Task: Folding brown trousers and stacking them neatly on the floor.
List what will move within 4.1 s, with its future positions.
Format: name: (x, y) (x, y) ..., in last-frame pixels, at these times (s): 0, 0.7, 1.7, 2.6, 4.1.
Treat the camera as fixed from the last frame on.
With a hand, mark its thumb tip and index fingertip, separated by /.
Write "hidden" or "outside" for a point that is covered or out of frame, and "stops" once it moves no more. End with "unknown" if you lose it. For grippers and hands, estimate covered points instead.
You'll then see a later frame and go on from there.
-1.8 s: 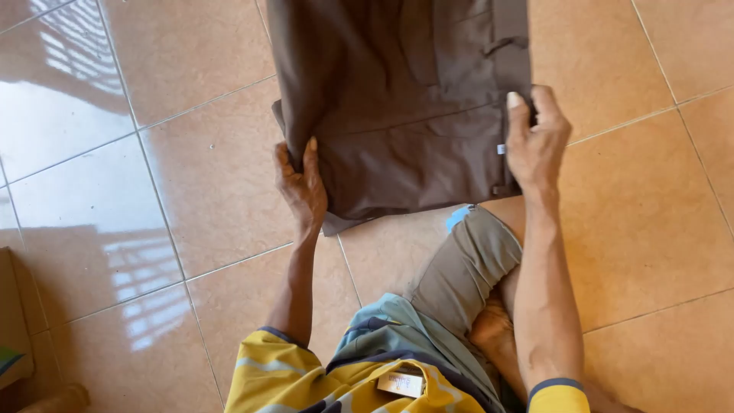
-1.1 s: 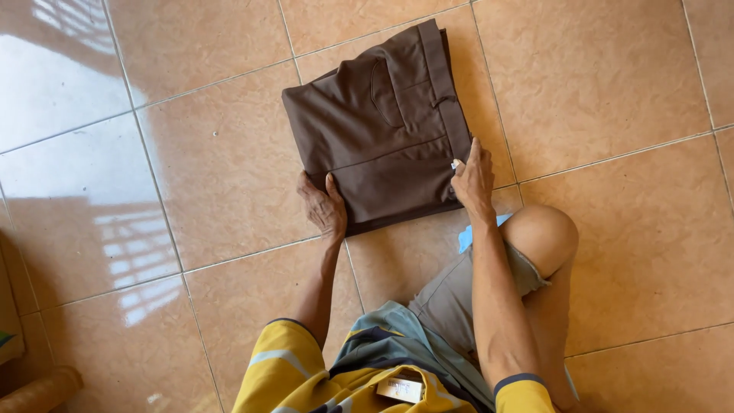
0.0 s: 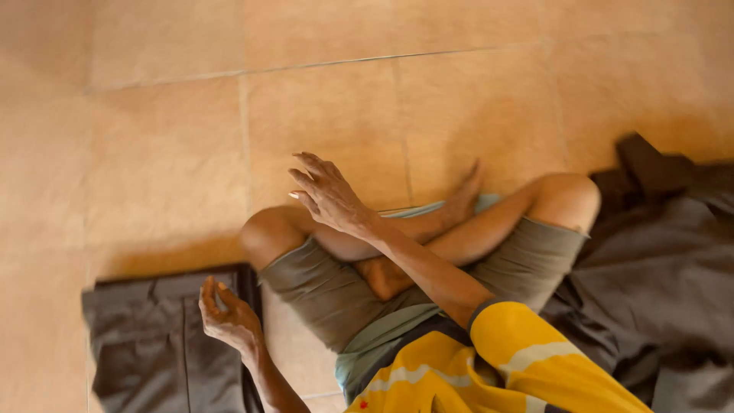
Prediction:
brown trousers: hidden (682, 276) (656, 254) (647, 171) (330, 135)
left hand: (216, 287)/(211, 280) (711, 215)/outside (650, 246)/(632, 235) (671, 113)/(665, 104) (288, 131)/(243, 128)
right hand: (294, 192)/(291, 172) (658, 263)/outside (567, 273)/(595, 265) (608, 186)/(624, 193) (338, 161)/(348, 144)

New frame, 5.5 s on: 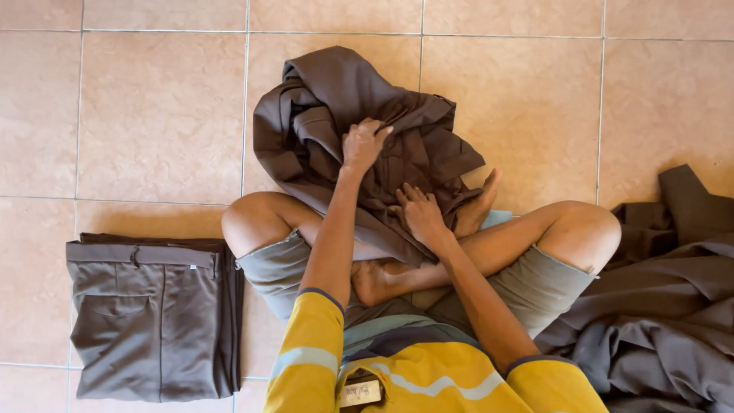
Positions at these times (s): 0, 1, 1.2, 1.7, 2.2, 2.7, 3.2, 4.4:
brown trousers: (361, 149) (363, 155) (364, 156) (365, 158) (376, 152) (366, 151) (373, 151) (379, 150)
left hand: (392, 131)/(384, 126) (402, 177)/(378, 143) (400, 184)/(398, 144) (379, 153)/(341, 133) (403, 184)/(391, 163) (386, 147)/(393, 141) (444, 172)/(418, 113) (451, 164)/(457, 146)
right hand: (393, 208)/(398, 191) (474, 163)/(495, 157) (446, 176)/(441, 180) (425, 171)/(431, 188) (467, 156)/(466, 146) (445, 168)/(453, 141) (478, 157)/(475, 161) (458, 168)/(468, 148)

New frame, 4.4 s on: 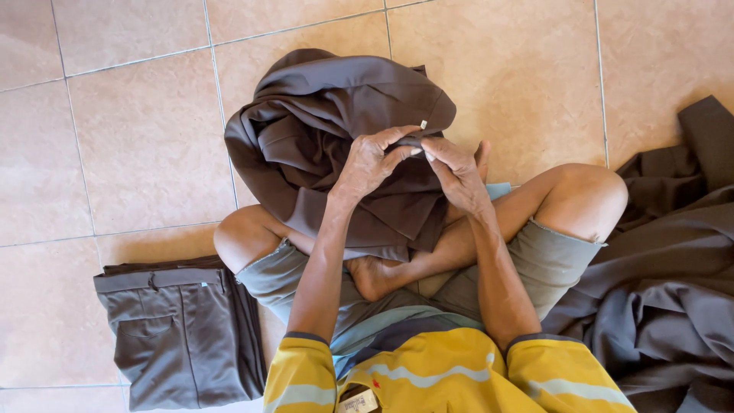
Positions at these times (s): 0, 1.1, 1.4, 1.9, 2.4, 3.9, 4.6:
brown trousers: (342, 149) (340, 150) (343, 151) (331, 153) (326, 158) (348, 107) (425, 120)
left hand: (418, 151)/(421, 130) (266, 153)/(267, 158) (264, 153)/(264, 160) (328, 123)/(323, 113) (413, 156)/(402, 125) (167, 168)/(170, 175) (194, 168)/(201, 175)
right hand: (428, 153)/(433, 129) (424, 198)/(449, 139) (433, 195)/(455, 125) (432, 164)/(452, 111) (411, 143)/(425, 103) (483, 117)/(486, 88) (444, 124)/(444, 121)

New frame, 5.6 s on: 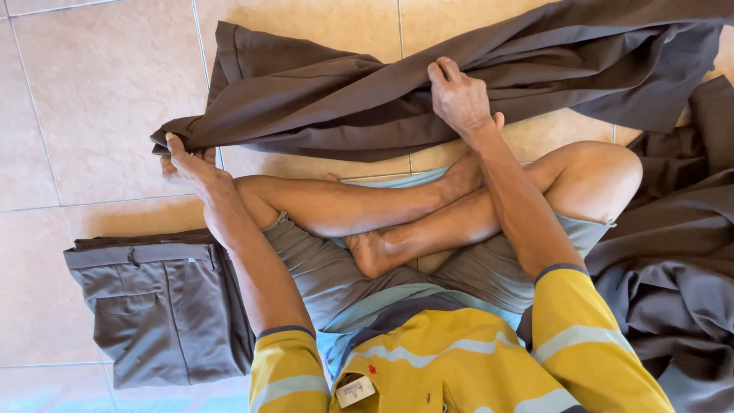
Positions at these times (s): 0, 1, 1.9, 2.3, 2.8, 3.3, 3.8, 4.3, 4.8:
brown trousers: (430, 89) (423, 89) (399, 12) (393, 52) (400, 47) (396, 61) (393, 69) (383, 81) (369, 94)
left hand: (172, 137)/(176, 142) (172, 137)/(174, 140) (163, 126)/(160, 125) (185, 141)/(184, 144) (179, 143)/(181, 150) (177, 146)/(181, 151) (178, 144)/(180, 150) (175, 142)/(180, 142) (172, 147)/(178, 142)
right hand: (444, 76)/(437, 70) (462, 108)/(451, 100) (512, 29)/(509, 30) (457, 137)/(445, 114) (460, 111)/(461, 102) (454, 118)/(447, 116) (510, 56)/(496, 54) (451, 84)/(450, 65) (428, 130)/(437, 129)

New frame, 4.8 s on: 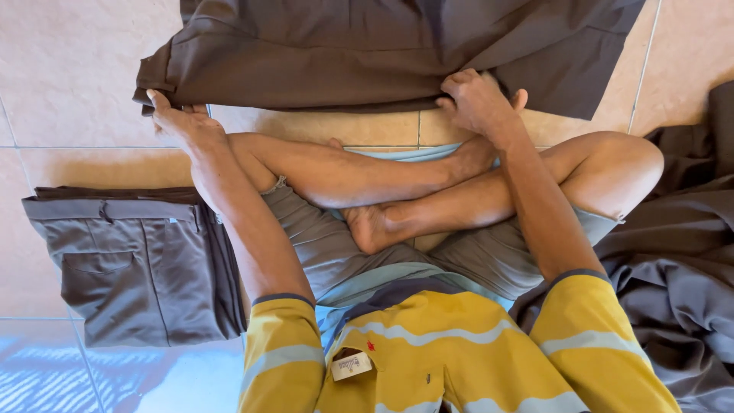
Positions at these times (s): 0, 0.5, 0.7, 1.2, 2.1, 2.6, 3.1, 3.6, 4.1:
brown trousers: (384, 52) (407, 20) (422, 10) (427, 9) (374, 16) (371, 23) (371, 19) (382, 16) (389, 17)
left hand: (151, 88)/(158, 83) (177, 61)/(121, 98) (426, 84)/(399, 26) (316, 15)/outside (240, 66)/(233, 36) (245, 55)/(234, 31) (255, 46)/(245, 42) (274, 60)/(245, 28) (299, 102)/(280, 57)
right hand: (441, 101)/(451, 101) (469, 76)/(452, 55) (461, 60)/(450, 51) (517, 38)/(532, 12) (572, 59)/outside (453, 98)/(460, 87) (474, 43)/outside (562, 71)/(599, 28) (568, 64)/(597, 33)

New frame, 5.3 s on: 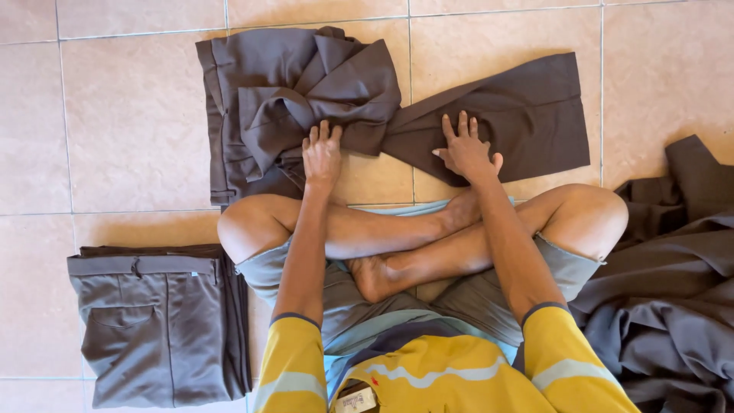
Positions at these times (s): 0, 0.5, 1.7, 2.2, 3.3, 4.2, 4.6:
brown trousers: (373, 115) (372, 118) (376, 94) (360, 115) (335, 120) (353, 116) (355, 113)
left hand: (334, 139)/(339, 130) (251, 135)/(244, 150) (325, 167)/(335, 149) (361, 167)/(353, 144) (323, 142)/(311, 138) (182, 126)/(188, 136) (182, 144)/(169, 155)
right hand: (437, 151)/(445, 119) (453, 140)/(472, 113) (557, 114)/(568, 97) (463, 145)/(478, 116) (460, 134)/(500, 134) (463, 130)/(483, 100) (462, 130)/(483, 101)

